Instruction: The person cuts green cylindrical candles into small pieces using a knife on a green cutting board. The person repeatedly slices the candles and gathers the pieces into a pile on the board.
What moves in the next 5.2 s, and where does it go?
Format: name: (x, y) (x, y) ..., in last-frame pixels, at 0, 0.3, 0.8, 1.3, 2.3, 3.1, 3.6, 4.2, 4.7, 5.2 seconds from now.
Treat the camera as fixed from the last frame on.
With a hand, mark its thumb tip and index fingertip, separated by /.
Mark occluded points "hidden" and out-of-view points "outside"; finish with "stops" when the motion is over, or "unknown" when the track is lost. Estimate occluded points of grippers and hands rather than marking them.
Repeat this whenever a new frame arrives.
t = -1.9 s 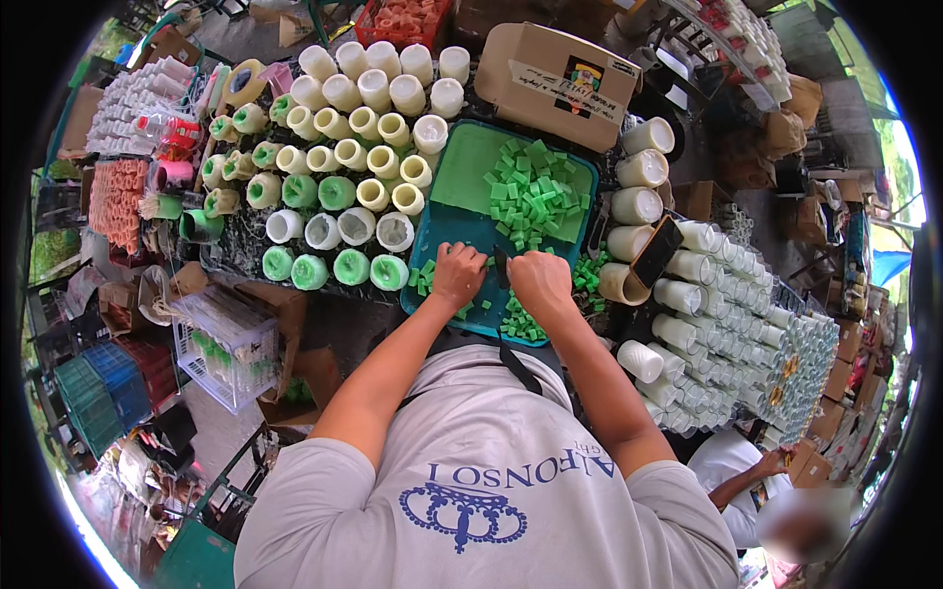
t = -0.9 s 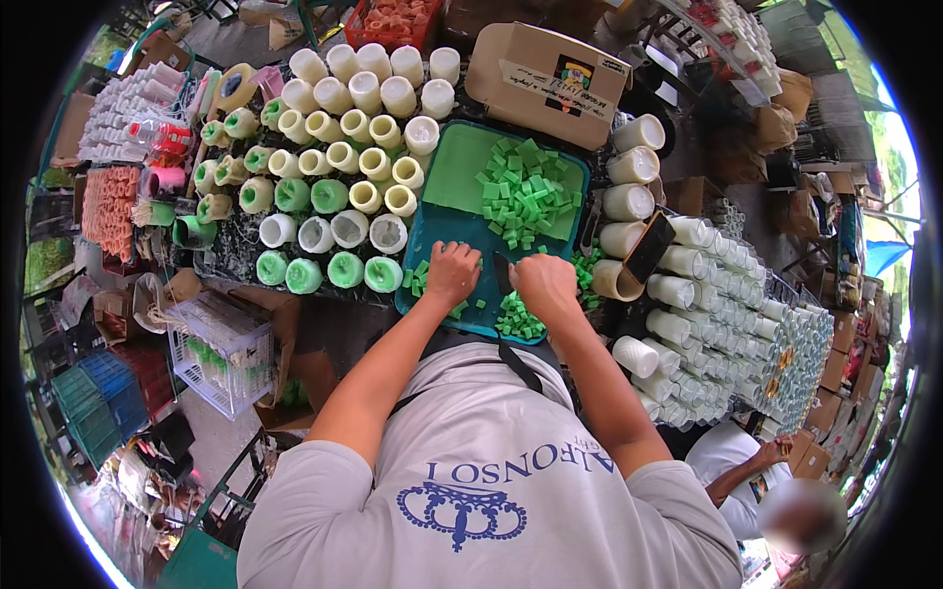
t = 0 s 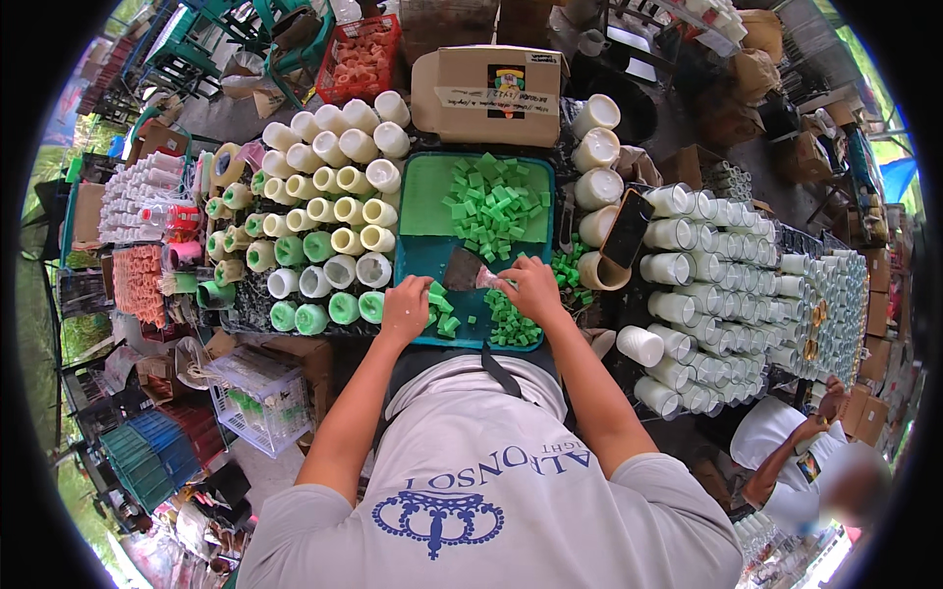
left hand: (426, 292)/(430, 282) (420, 308)/(422, 296) (446, 273)/(446, 266) (427, 286)/(429, 281) (422, 293)/(423, 287) (425, 305)/(421, 303) (433, 312)/(429, 305) (428, 308)/(425, 301) (464, 192)/(447, 165) (475, 185)/(469, 163)
right hand: (498, 284)/(502, 275) (498, 221)/(501, 195) (462, 258)/(465, 242) (452, 286)/(446, 277) (429, 299)/(432, 287) (459, 295)/(452, 276) (471, 207)/(502, 162) (482, 220)/(493, 194) (497, 210)/(530, 182) (493, 189)/(512, 161)

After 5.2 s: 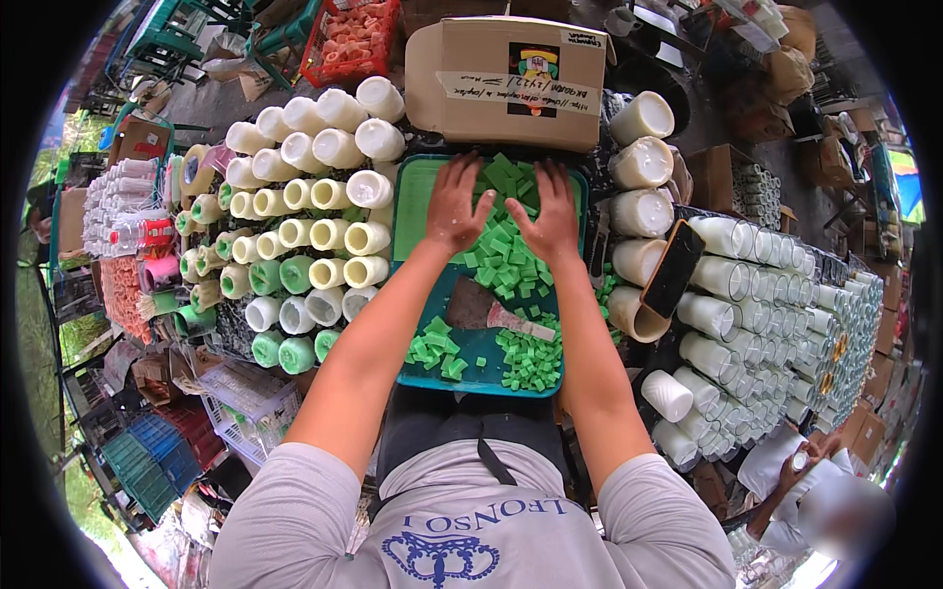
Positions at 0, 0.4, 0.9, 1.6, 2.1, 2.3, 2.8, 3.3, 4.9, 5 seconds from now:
pile of green wax chunks: (505, 231) (497, 240) (487, 259) (493, 265) (479, 266) (479, 266) (486, 270) (485, 272) (481, 277) (482, 279)
left hand: (487, 197)/(480, 167) (490, 208)/(485, 187) (431, 320)/(427, 304) (450, 286)/(442, 257) (445, 344)/(446, 332) (435, 348)/(437, 339) (424, 348)/(414, 330) (430, 330)/(426, 319) (446, 304)/(435, 277) (445, 308)/(434, 281)
right hand: (510, 203)/(534, 168) (496, 204)/(505, 184) (467, 288)/(468, 261) (526, 224)/(528, 201) (454, 328)/(449, 323) (443, 342)/(443, 330) (440, 305)/(428, 292) (435, 324)/(430, 308) (471, 226)/(476, 198) (472, 234)/(474, 208)

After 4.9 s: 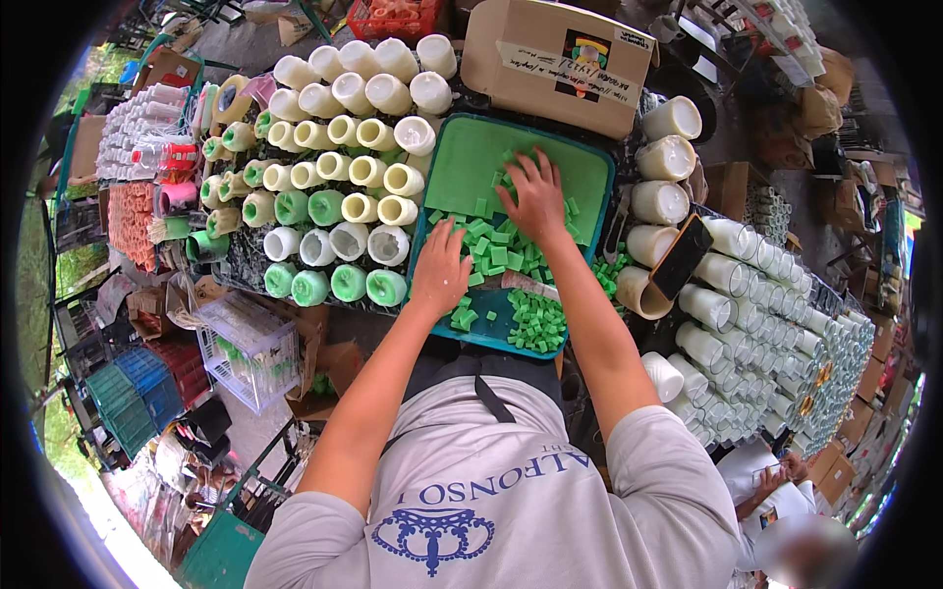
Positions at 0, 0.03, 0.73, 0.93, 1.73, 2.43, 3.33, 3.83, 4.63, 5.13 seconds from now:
pile of green wax chunks: (504, 236) (504, 238) (501, 242) (495, 244) (502, 241) (502, 241) (501, 247) (484, 256) (477, 263) (483, 256)
left hand: (466, 255)/(460, 229) (465, 259)/(459, 232) (479, 200)/(486, 173) (476, 223)/(481, 199) (469, 263)/(469, 257) (434, 285)/(440, 270) (486, 245)/(480, 210) (458, 235)/(462, 212) (472, 229)/(470, 215) (444, 262)/(447, 254)
right hand: (501, 187)/(510, 162) (501, 195)/(507, 171) (494, 204)/(499, 174) (498, 209)/(512, 177) (482, 252)/(481, 248) (448, 279)/(450, 267) (516, 219)/(535, 189) (505, 228)/(506, 208) (490, 236)/(500, 219) (462, 252)/(461, 257)

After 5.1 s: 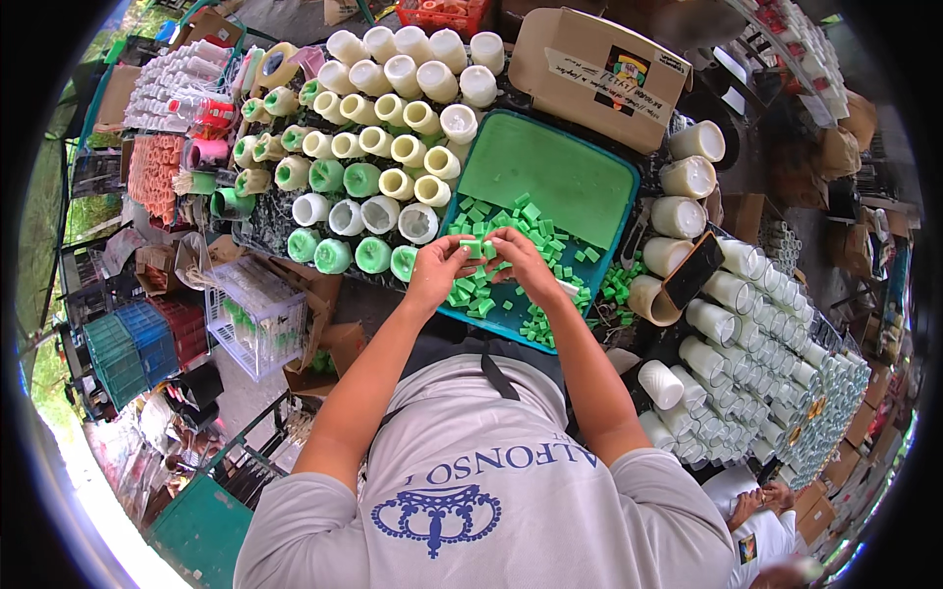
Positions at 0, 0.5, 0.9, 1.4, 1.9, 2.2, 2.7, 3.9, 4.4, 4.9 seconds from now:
metal scraper with pale handle: (542, 278) (542, 278) (541, 277) (534, 279) (566, 287) (590, 202) (597, 193) stops
pile of green wax chunks: (505, 247) (505, 247) (513, 250) (504, 242) (511, 245) (511, 245) (511, 245) (487, 251) (479, 253) (469, 255)
left hand: (469, 247)/(472, 240) (451, 263)/(453, 248) (527, 240)/(536, 215) (510, 265)/(527, 253) (487, 246)/(494, 229) (485, 248)/(485, 230) (485, 259)/(493, 253) (493, 233)/(495, 205) (492, 241)/(498, 216) (483, 226)/(475, 204)
right hand: (488, 239)/(485, 244) (472, 265)/(477, 248) (545, 292)/(555, 278) (535, 292)/(544, 279) (582, 317)/(592, 304) (603, 241)/(621, 227) (495, 266)/(501, 256) (491, 247)/(517, 224) (487, 243)/(504, 218) (472, 251)/(486, 218)

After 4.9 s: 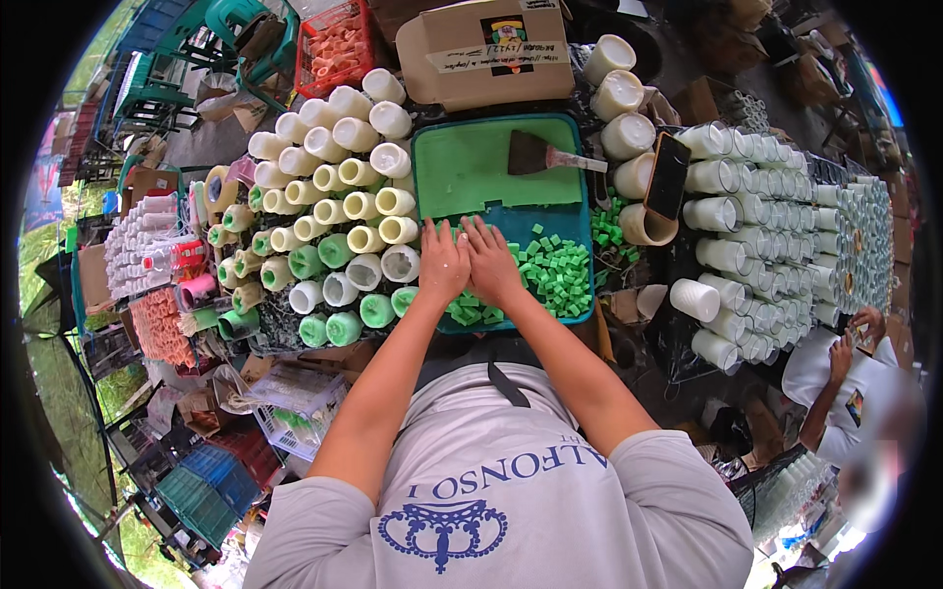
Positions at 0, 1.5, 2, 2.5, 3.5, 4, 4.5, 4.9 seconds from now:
left hand: (461, 239)/(445, 224) (515, 290)/(515, 252) (504, 285)/(510, 252) (506, 271)/(511, 254) (520, 307)/(517, 294) (484, 280)/(485, 257) (498, 254)/(503, 249) (498, 249)/(498, 238)
right hand: (462, 266)/(460, 231) (488, 212)/(489, 202) (497, 217)/(495, 213) (546, 241)/(543, 231) (523, 257)/(528, 246) (553, 234)/(557, 225) (526, 276)/(528, 254) (523, 268)/(527, 253)

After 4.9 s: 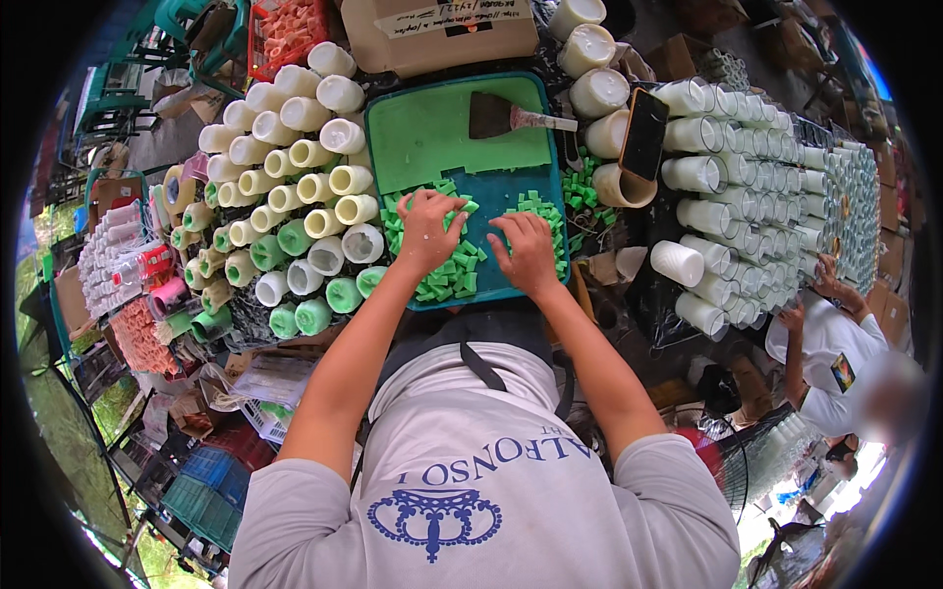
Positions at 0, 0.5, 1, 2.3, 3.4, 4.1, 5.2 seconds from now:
metal scraper with pale handle: (508, 116) (508, 116) (508, 116) (506, 116) (535, 204) (531, 192) (525, 175)
left hand: (465, 218)/(464, 206) (428, 250)/(426, 234) (428, 282)/(427, 265) (411, 323)/(405, 309) (504, 99)/(505, 79) stops
right hand: (493, 236)/(496, 220) (486, 244)/(484, 228) (489, 261)/(489, 244) (535, 133)/(532, 116) (535, 234)/(547, 210) (530, 213)/(538, 210) (525, 187)/(535, 171)

